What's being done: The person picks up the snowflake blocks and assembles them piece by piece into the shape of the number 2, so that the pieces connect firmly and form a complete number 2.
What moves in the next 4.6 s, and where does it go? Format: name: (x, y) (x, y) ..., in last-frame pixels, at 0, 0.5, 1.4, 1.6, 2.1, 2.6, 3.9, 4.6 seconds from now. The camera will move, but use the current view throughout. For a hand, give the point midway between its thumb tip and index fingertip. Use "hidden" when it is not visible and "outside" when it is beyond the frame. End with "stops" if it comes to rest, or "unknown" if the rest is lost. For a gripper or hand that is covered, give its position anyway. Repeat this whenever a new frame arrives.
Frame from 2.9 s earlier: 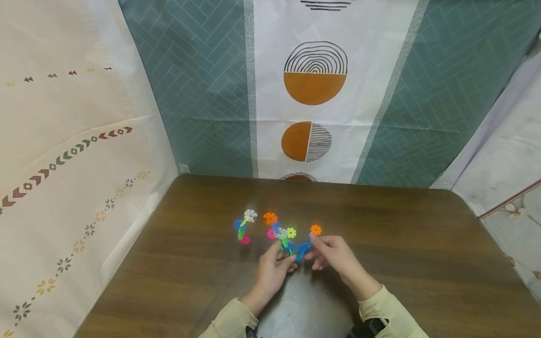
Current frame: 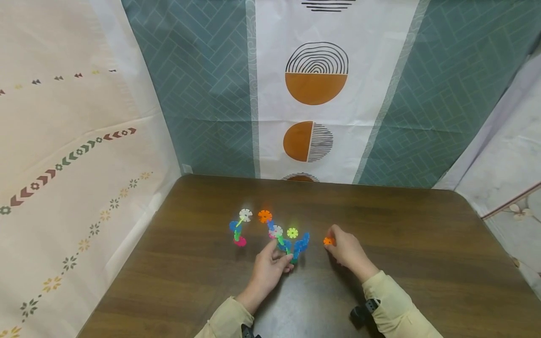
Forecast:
orange snowflake block: (328, 241) (330, 244) (324, 239) (323, 235) (319, 235) stops
right hand: (325, 243) (328, 246) (322, 240) (322, 236) (317, 234) (308, 237) (306, 240) (305, 241)

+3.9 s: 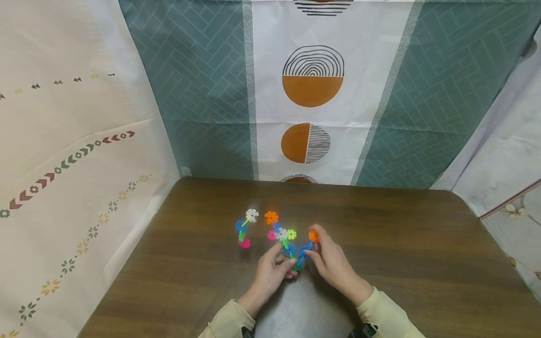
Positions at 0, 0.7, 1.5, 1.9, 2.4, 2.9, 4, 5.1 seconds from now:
multicolored snowflake block assembly: (285, 244) (284, 244) (282, 244) (284, 244) (280, 243) (275, 242) stops
green snowflake block: hidden hidden hidden hidden hidden hidden (302, 252) (315, 256)
left hand: (290, 260) (291, 259) (288, 260) (291, 259) (286, 258) stops
right hand: (304, 241) (303, 242) (301, 242) (303, 243) (308, 233) (305, 247) (305, 256) (313, 255)

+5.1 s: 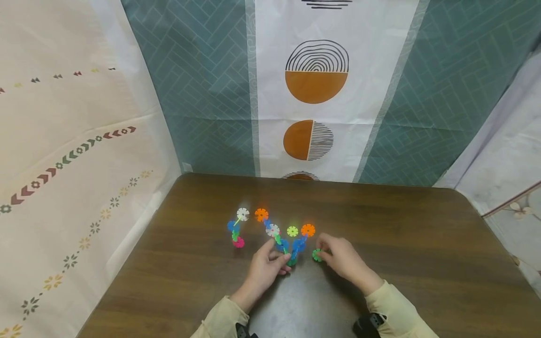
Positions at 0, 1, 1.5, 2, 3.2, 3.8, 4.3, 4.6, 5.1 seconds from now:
multicolored snowflake block assembly: (277, 239) (284, 245) (287, 247) (287, 247) (285, 247) (280, 245) (274, 244) stops
orange snowflake block: (309, 230) (314, 238) (318, 242) (317, 242) (314, 243) (311, 238) (305, 235) stops
green snowflake block: (317, 254) (324, 230) (325, 236) (322, 236) (320, 239) (320, 232) (313, 228) stops
blue snowflake block: (303, 240) (307, 247) (310, 251) (310, 250) (307, 253) (304, 247) (298, 245) stops
left hand: (284, 254) (289, 261) (290, 263) (291, 264) (289, 263) (285, 261) (281, 259) stops
right hand: (314, 253) (322, 227) (324, 232) (318, 230) (315, 239) (320, 232) (299, 234) (293, 234) (298, 239)

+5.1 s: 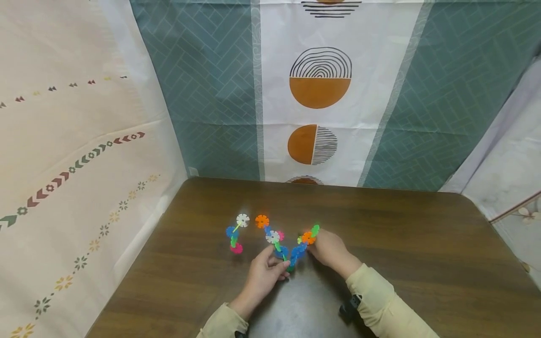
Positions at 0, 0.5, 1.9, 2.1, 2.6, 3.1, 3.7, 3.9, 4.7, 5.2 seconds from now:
orange snowflake block: (309, 238) (310, 239) (314, 244) (316, 246) (316, 246) (316, 246) (316, 245) (314, 242) stops
green snowflake block: (315, 231) (317, 232) (322, 238) (324, 240) (324, 239) (324, 239) (323, 238) (323, 237) stops
yellow-green snowflake block: (301, 239) (313, 249) (331, 230) (331, 231) (331, 230) (331, 230) (328, 230) (329, 231) (327, 228) (326, 227)
right hand: (302, 243) (311, 251) (329, 228) (328, 228) (328, 226) (329, 227) (324, 231) (319, 235) (318, 232) (316, 229)

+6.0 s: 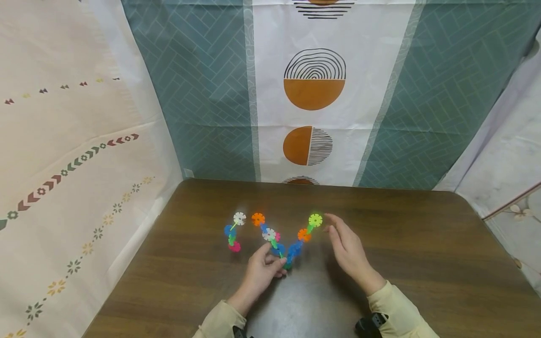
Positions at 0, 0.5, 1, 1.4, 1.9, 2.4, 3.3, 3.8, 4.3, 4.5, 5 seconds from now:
multicolored snowflake block assembly: (274, 243) (262, 235) (255, 232) (254, 232) (254, 234) (255, 234) (260, 234) (263, 236) (270, 241) stops
orange snowflake block: (304, 235) (291, 225) (284, 222) (283, 221) (283, 223) (284, 223) (289, 224) (293, 227) (302, 235) stops
green snowflake block: (310, 228) (296, 217) (289, 214) (288, 214) (288, 215) (289, 215) (294, 217) (298, 220) (308, 228) stops
yellow-green snowflake block: (315, 221) (300, 210) (292, 206) (292, 207) (291, 207) (293, 207) (299, 209) (303, 212) (314, 221) (317, 222) (317, 225)
pink snowflake block: (277, 237) (277, 237) (278, 239) (279, 241) (280, 243) (290, 247) (306, 253) (318, 243) (329, 221) stops
blue snowflake block: (298, 245) (285, 236) (279, 232) (278, 232) (278, 233) (279, 233) (283, 235) (286, 237) (294, 244) stops
left hand: (281, 258) (269, 250) (262, 247) (261, 247) (261, 247) (262, 248) (266, 250) (269, 252) (275, 257) stops
right hand: (324, 223) (310, 239) (292, 241) (278, 240) (276, 244) (285, 249) (303, 253) (316, 242) (327, 218) stops

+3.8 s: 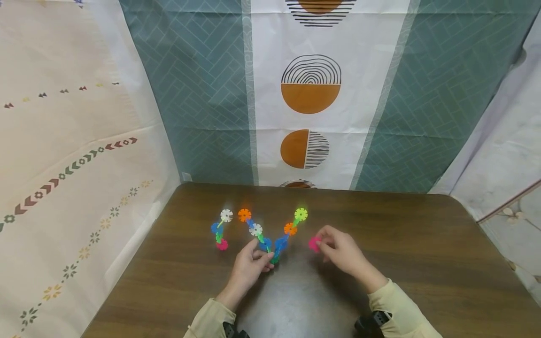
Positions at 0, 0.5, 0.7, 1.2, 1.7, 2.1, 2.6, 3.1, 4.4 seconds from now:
multicolored snowflake block assembly: (261, 238) (268, 243) (270, 245) stops
orange snowflake block: (291, 229) (300, 237) (301, 239) (301, 240) (299, 241) stops
green snowflake block: (296, 223) (306, 230) (308, 232) (308, 234) (307, 236) stops
yellow-green snowflake block: (301, 214) (312, 223) (314, 225) (314, 227) (313, 229) stops
pink snowflake block: (315, 244) (326, 222) (327, 220) (327, 221) (323, 225) stops
blue snowflake block: (284, 239) (292, 246) (294, 248) (293, 249) stops
left hand: (267, 254) (273, 260) stops
right hand: (314, 244) (325, 220) (324, 217) (324, 218) (321, 222) (321, 223) (319, 224) (320, 223) (318, 227)

